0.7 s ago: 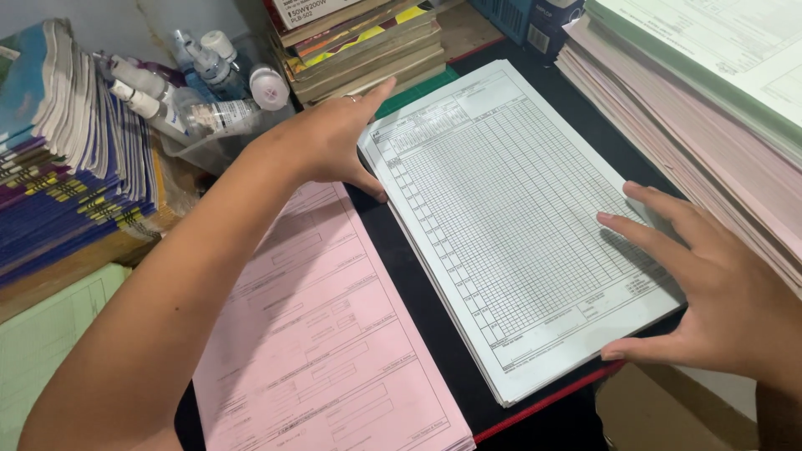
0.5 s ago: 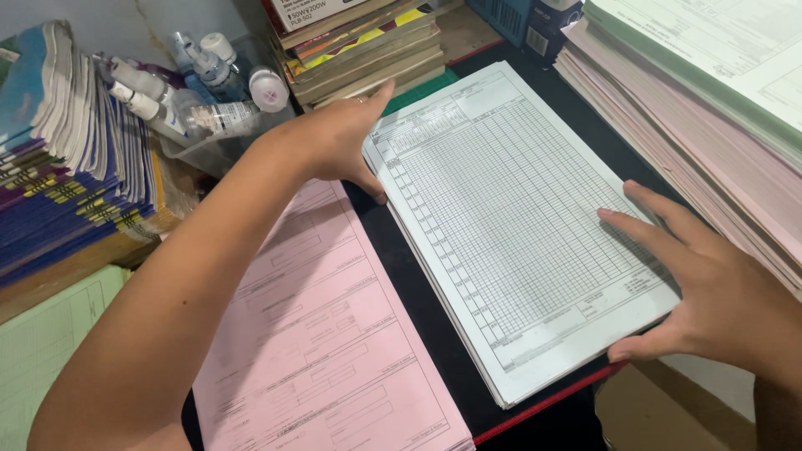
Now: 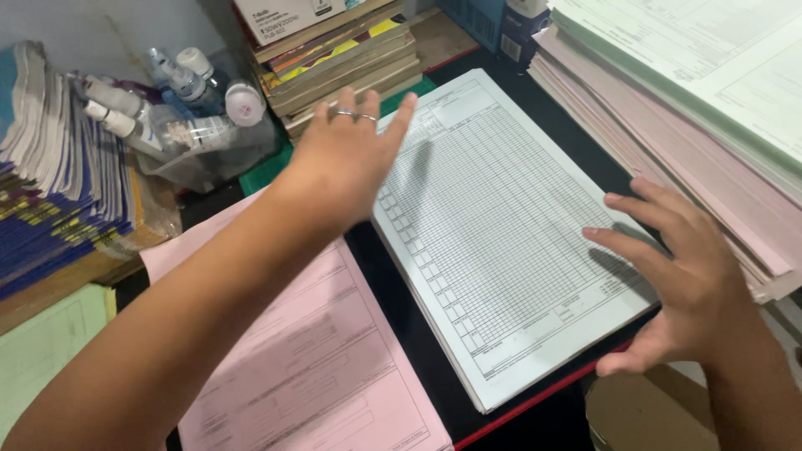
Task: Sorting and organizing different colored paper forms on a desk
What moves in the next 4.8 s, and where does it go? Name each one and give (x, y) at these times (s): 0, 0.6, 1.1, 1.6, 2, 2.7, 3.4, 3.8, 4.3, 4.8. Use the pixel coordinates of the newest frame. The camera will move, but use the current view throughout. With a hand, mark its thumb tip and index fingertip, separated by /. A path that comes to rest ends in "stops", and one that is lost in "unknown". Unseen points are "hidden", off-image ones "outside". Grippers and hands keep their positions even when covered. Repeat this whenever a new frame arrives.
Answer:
green printed form sheet: (712, 69) outside outside (336, 292) (126, 413) outside outside outside outside outside
left hand: (376, 217)/(419, 96) (673, 84)/(694, 87) (676, 54)/(712, 67) (222, 267)/(226, 251) (63, 402)/(70, 379) outside outside outside outside outside
right hand: (595, 378)/(589, 237) (620, 381)/(607, 265) (627, 306)/(648, 251) (525, 245)/(544, 172) (273, 414)/(262, 371) outside outside outside outside outside

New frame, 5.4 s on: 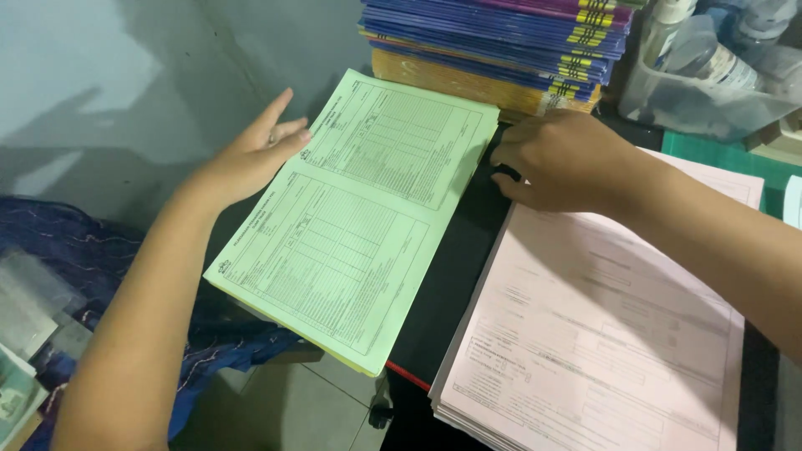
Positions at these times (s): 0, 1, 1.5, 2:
left hand: (306, 141)/(285, 96) (322, 264)/(316, 175) (416, 410)/(467, 298) (550, 436)/(631, 383)

